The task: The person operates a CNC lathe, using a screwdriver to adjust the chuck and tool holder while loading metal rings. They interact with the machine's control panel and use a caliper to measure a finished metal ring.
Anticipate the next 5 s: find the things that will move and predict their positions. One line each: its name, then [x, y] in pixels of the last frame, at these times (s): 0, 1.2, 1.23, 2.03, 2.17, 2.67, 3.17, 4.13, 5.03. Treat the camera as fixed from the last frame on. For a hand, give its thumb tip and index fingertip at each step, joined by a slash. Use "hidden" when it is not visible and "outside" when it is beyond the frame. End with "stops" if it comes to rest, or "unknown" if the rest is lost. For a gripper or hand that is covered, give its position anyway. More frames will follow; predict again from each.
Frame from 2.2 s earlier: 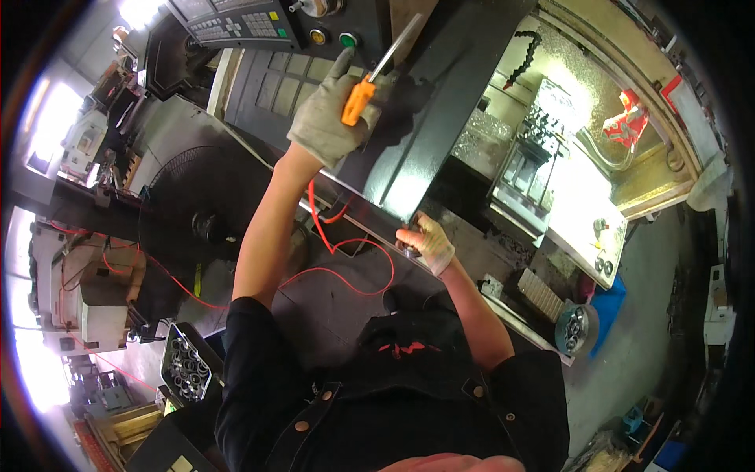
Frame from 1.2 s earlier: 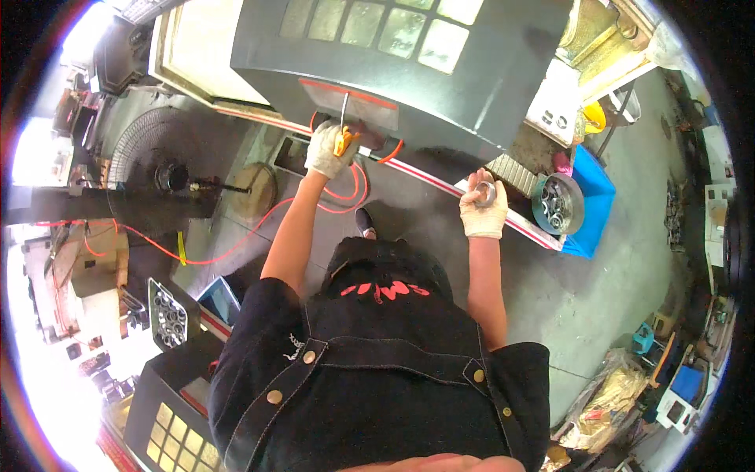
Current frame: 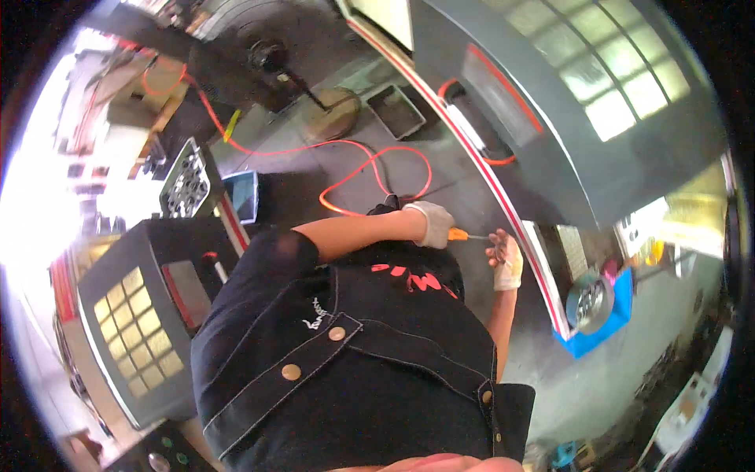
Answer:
orange air blow gun: [458, 235] [471, 128] [471, 127] hidden hidden hidden hidden hidden hidden
machined metal ring: [494, 247] [431, 196] [428, 190] [304, 49] [288, 34] [217, 12] [195, 28] [211, 25] [200, 25]
left hand: [440, 243]/[442, 236] [480, 160]/[489, 146] [477, 158]/[488, 144] [308, 54]/[312, 39] [286, 35]/[285, 25] [209, 12]/[216, 9] [185, 29]/[188, 30] [211, 25]/[209, 29] [189, 27]/[192, 27]
right hand: [510, 237]/[499, 232] [448, 192]/[440, 186] [445, 184]/[439, 180] [318, 46]/[312, 55] [297, 27]/[289, 35] outside outside outside outside

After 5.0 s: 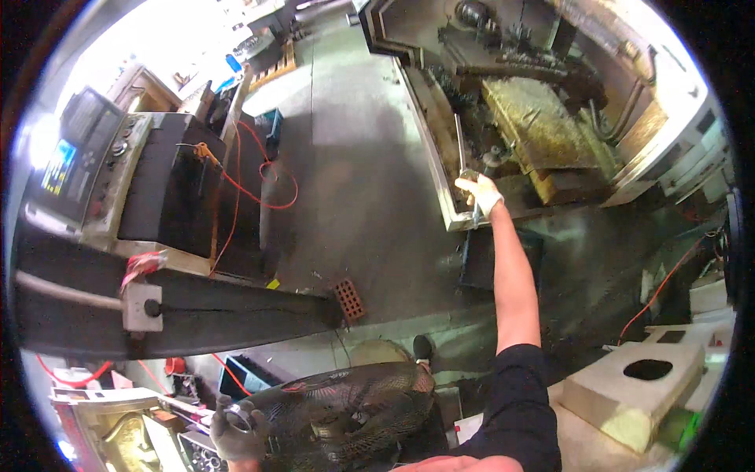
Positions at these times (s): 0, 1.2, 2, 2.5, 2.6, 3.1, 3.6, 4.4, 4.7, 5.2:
machined metal ring: [238, 419] outside outside outside outside outside outside outside outside outside
long steel caliper: [461, 150] outside outside outside outside outside outside outside outside hidden
micrometer: [473, 198] outside outside outside outside hidden hidden outside outside hidden
left hand: [217, 414]/[221, 400] outside outside outside outside outside outside outside outside outside
right hand: [457, 182]/[460, 180] outside outside outside outside outside outside outside outside unknown

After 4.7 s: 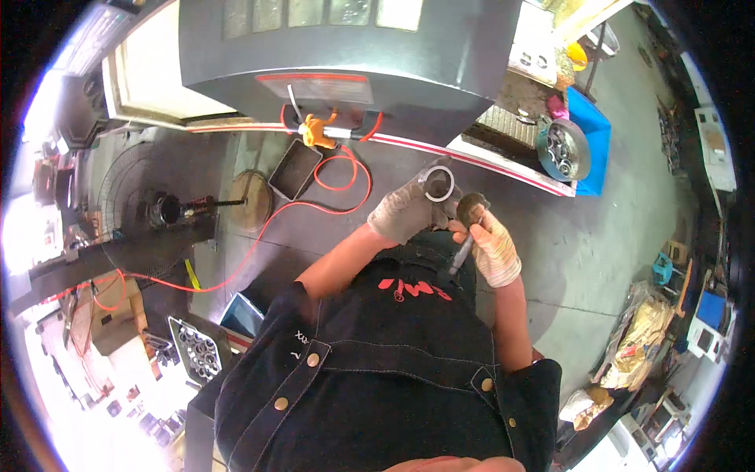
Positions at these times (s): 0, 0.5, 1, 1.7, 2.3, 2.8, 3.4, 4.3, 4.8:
machined metal ring: [438, 183] [442, 205] [480, 211] [486, 197] [487, 224] [502, 234] [497, 233] [483, 200] [500, 193]
micrometer: [468, 230] [459, 183] [514, 163] [545, 168] [536, 181] [536, 180] [541, 195] [560, 199] [559, 195]
left hand: [425, 184]/[449, 170] [451, 188]/[457, 172] [480, 187]/[496, 166] [507, 184]/[508, 165] [485, 182]/[499, 194] [503, 206]/[513, 198] [502, 207]/[508, 199] [496, 218]/[496, 187] [497, 205]/[506, 184]
right hand: [477, 226]/[464, 203] [478, 199]/[458, 166] [503, 177]/[503, 159] [539, 178]/[538, 150] [570, 172]/[565, 147] [578, 163]/[567, 133] [567, 182]/[564, 144] [596, 189]/[583, 153] [577, 178]/[578, 160]

